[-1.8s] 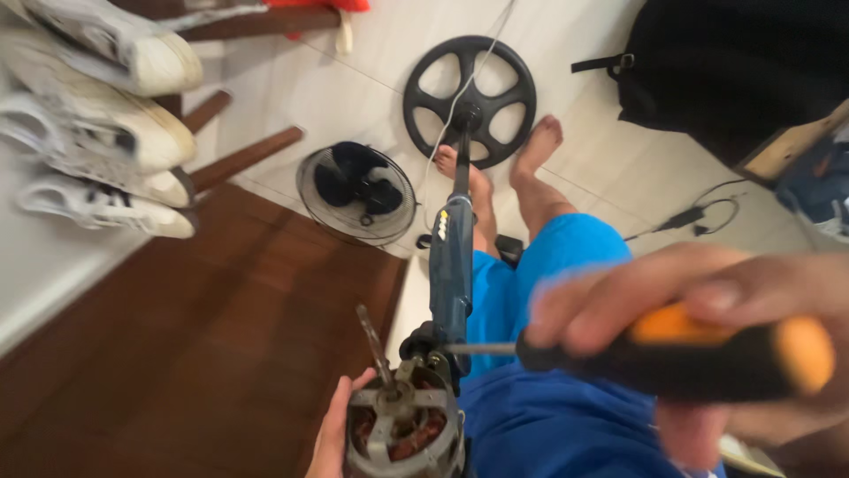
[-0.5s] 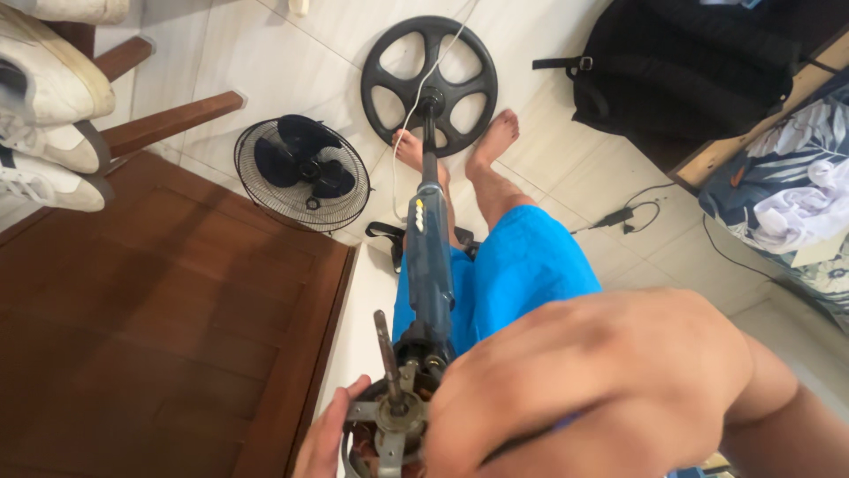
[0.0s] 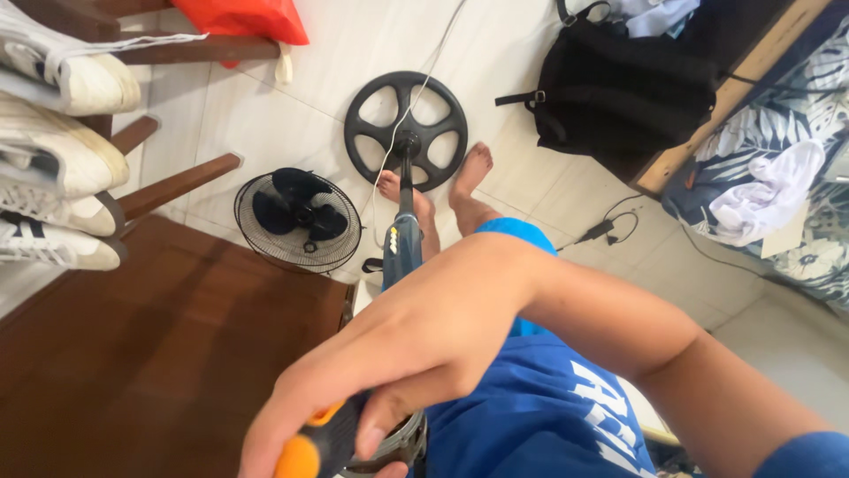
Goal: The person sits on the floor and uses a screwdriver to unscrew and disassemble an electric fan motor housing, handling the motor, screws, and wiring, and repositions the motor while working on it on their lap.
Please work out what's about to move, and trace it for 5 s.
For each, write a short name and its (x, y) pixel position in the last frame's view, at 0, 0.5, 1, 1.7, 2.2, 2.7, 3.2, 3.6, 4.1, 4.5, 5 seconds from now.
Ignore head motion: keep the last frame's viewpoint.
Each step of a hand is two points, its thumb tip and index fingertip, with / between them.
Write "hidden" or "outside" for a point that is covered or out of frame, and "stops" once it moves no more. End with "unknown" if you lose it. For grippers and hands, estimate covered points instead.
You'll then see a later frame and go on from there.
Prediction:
orange and black screwdriver: (325, 436) (330, 444) (334, 451) (371, 475) (486, 208) (402, 258) (429, 301) (474, 242) (473, 295) (486, 282) (493, 287)
stand fan with exposed metal motor: (395, 445) (380, 472) outside (403, 268) (374, 371) (395, 389) (411, 407) (426, 391) (427, 364) (429, 352) (438, 343)
left hand: (355, 442)/(343, 380) (353, 462)/(334, 390) (360, 475)/(333, 394) outside/(327, 388) (400, 401)/(332, 317) (442, 405)/(344, 342) (460, 413)/(355, 380) (471, 404)/(367, 367) (473, 387)/(368, 348) (456, 396)/(362, 365) (444, 389)/(404, 355)
right hand: (370, 456)/(268, 457) outside outside outside (422, 242)/(417, 183) (374, 308)/(371, 281) (401, 352)/(394, 323) (431, 278)/(428, 248) (467, 340)/(437, 293) (468, 323)/(454, 290) (464, 327)/(458, 298)

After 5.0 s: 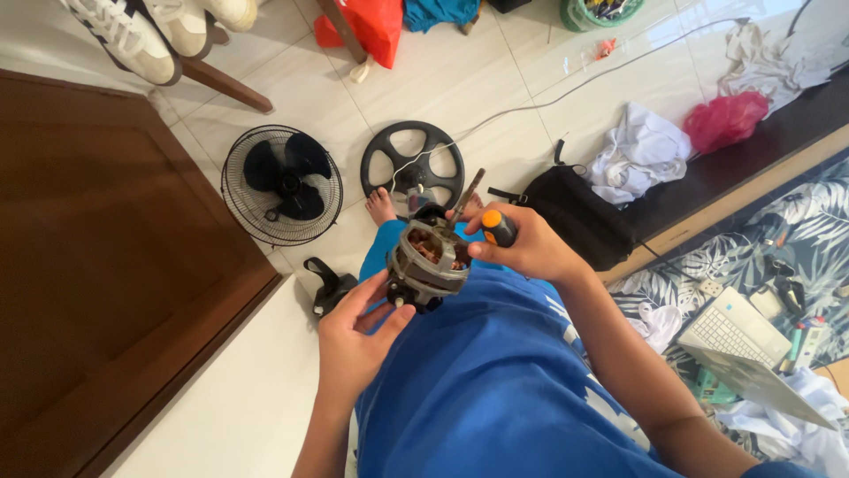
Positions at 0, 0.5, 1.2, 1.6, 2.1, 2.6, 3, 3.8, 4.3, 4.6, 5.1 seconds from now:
orange and black screwdriver: (499, 228) (498, 224) (543, 260) (533, 269) (525, 294) (614, 229) (561, 287) (501, 211) (485, 165) (480, 126) (497, 320)
stand fan with exposed metal motor: (428, 263) (421, 263) (396, 282) (415, 268) (419, 276) (418, 273) (413, 255) (431, 240) (411, 220) (409, 202) (369, 172)
left hand: (409, 308)/(387, 269) (397, 306)/(377, 273) (367, 326)/(349, 300) (420, 333)/(362, 270) (445, 314)/(380, 235) (445, 309)/(384, 231) (437, 301)/(387, 201) (441, 255)/(427, 198) (422, 205)/(418, 185) (427, 147)/(435, 158) (375, 122)/(385, 139)
right hand: (463, 250)/(464, 232) (472, 238)/(472, 218) (533, 296)/(554, 274) (519, 299)/(535, 283) (510, 324)/(523, 317) (705, 217)/(672, 204) (584, 244)/(570, 231) (467, 167)/(468, 193) (444, 132)/(441, 169) (422, 97)/(429, 148) (579, 303)/(544, 281)

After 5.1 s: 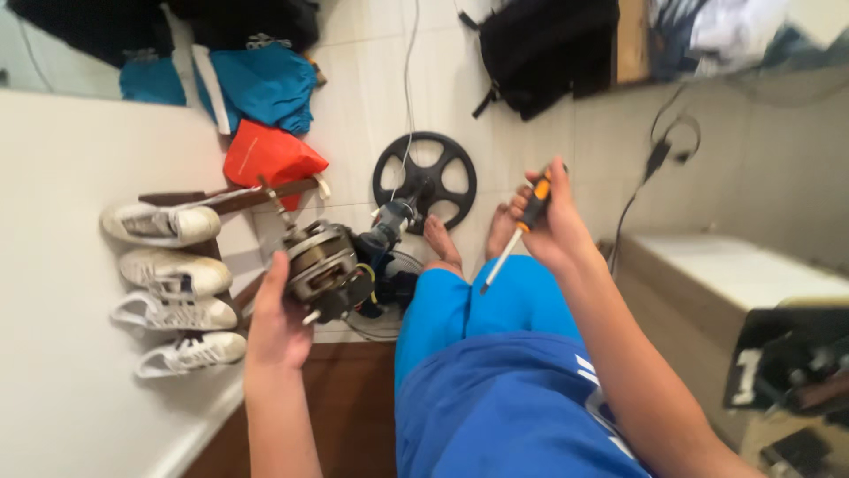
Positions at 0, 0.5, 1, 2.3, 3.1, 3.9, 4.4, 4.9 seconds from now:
orange and black screwdriver: (527, 220) (507, 258) (399, 336) (381, 347) (369, 363) (377, 354) (379, 357) (372, 294)
stand fan with exposed metal motor: (325, 268) (298, 278) (275, 273) (265, 283) (267, 284) stops
left hand: (276, 250)/(310, 239) (256, 261)/(262, 197) (238, 238)/(203, 186) (219, 247)/(201, 197) (221, 248)/(205, 199) (221, 252)/(205, 202) (220, 253)/(205, 204) (226, 249)/(211, 200)
right hand: (558, 121)/(516, 148) (524, 260)/(507, 249) (401, 374)/(399, 320) (394, 360)/(370, 326) (368, 402)/(365, 357) (360, 375)/(383, 350) (385, 368)/(367, 340) (360, 303)/(349, 284)

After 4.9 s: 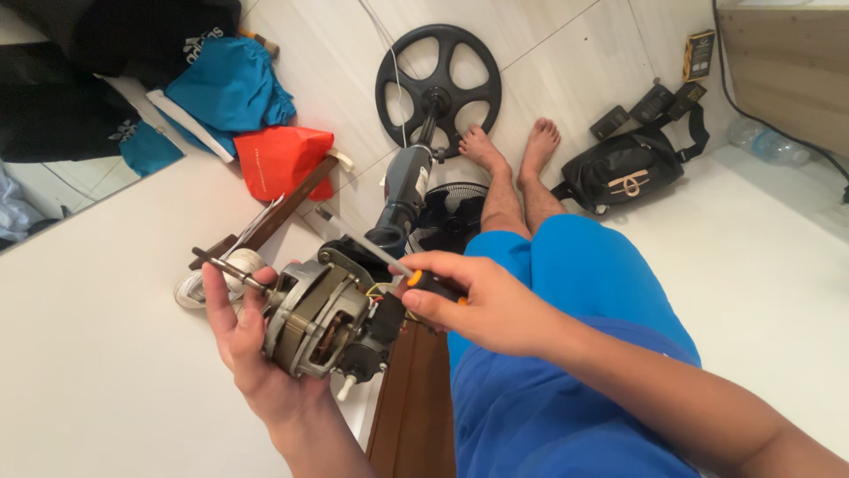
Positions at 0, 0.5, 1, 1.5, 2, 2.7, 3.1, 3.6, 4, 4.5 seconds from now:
orange and black screwdriver: (419, 280) (445, 290) (460, 297) (466, 331) (461, 336) (461, 336) (461, 335) (456, 338) (455, 329) (466, 345)
right hand: (410, 300)/(391, 279) (440, 310)/(419, 278) (453, 313)/(434, 284) (462, 349)/(428, 306) (457, 355)/(424, 311) (456, 356)/(423, 313) (458, 354)/(424, 313) (445, 355)/(414, 308) (454, 353)/(429, 300) (464, 346)/(424, 322)

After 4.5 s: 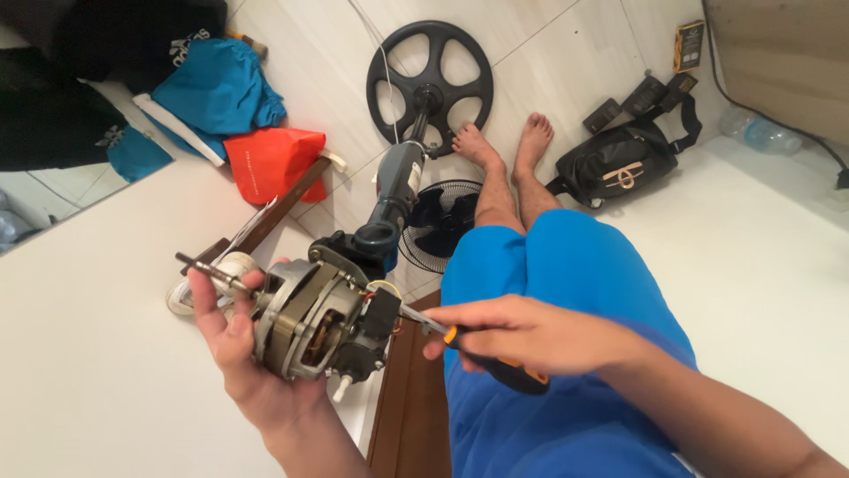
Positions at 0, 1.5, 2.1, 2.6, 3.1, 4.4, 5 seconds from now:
orange and black screwdriver: (464, 343) (464, 329) (461, 326) (449, 366) (433, 396) (453, 261) (412, 258)
stand fan with exposed metal motor: (312, 321) (316, 313) (311, 314) (299, 342) (262, 378) (303, 357) (328, 345)
left hand: (237, 325)/(198, 272) (239, 315)/(205, 266) (238, 317)/(200, 266) (221, 353)/(184, 297) (188, 365)/(141, 318) (224, 362)/(185, 303) (263, 343)/(211, 290)
right hand: (463, 343)/(421, 320) (486, 356)/(463, 324) (476, 352)/(464, 326) (469, 373)/(443, 379) (449, 396)/(406, 403) (418, 292)/(425, 283) (376, 299)/(390, 270)

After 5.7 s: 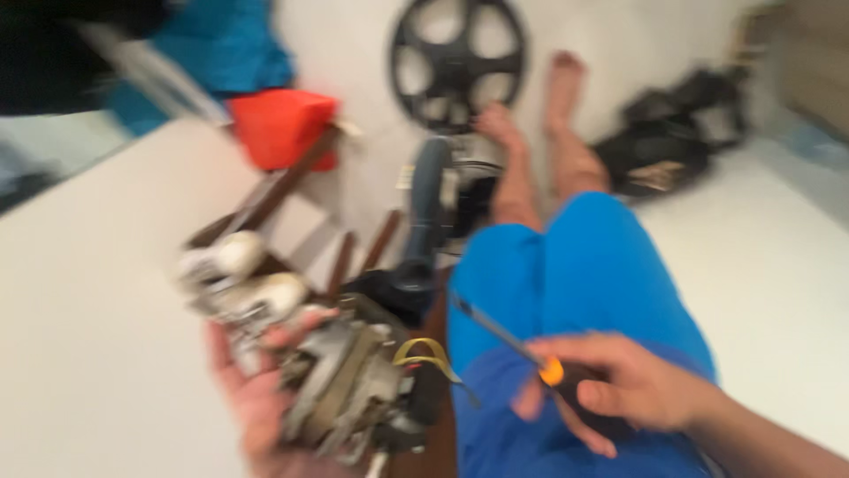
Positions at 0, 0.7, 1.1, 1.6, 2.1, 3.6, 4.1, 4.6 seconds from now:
orange and black screwdriver: (556, 376) (490, 410) (493, 412) (496, 412) (459, 380) (487, 398) (489, 389) (486, 403)
stand fan with exposed metal motor: (345, 385) (332, 403) (333, 401) (334, 396) (319, 386) (328, 372) (329, 368) (330, 358)
left hand: (271, 415)/(222, 321) (250, 422)/(204, 339) (261, 415)/(211, 338) (263, 410)/(207, 327) (245, 386)/(200, 325) (258, 381)/(207, 306) (254, 381)/(206, 311) (259, 371)/(213, 299)
right hand: (568, 400)/(516, 344) (500, 427)/(465, 386) (509, 424)/(460, 385) (505, 421)/(458, 389) (489, 424)/(471, 363) (491, 438)/(488, 387) (494, 427)/(481, 377) (492, 396)/(445, 380)

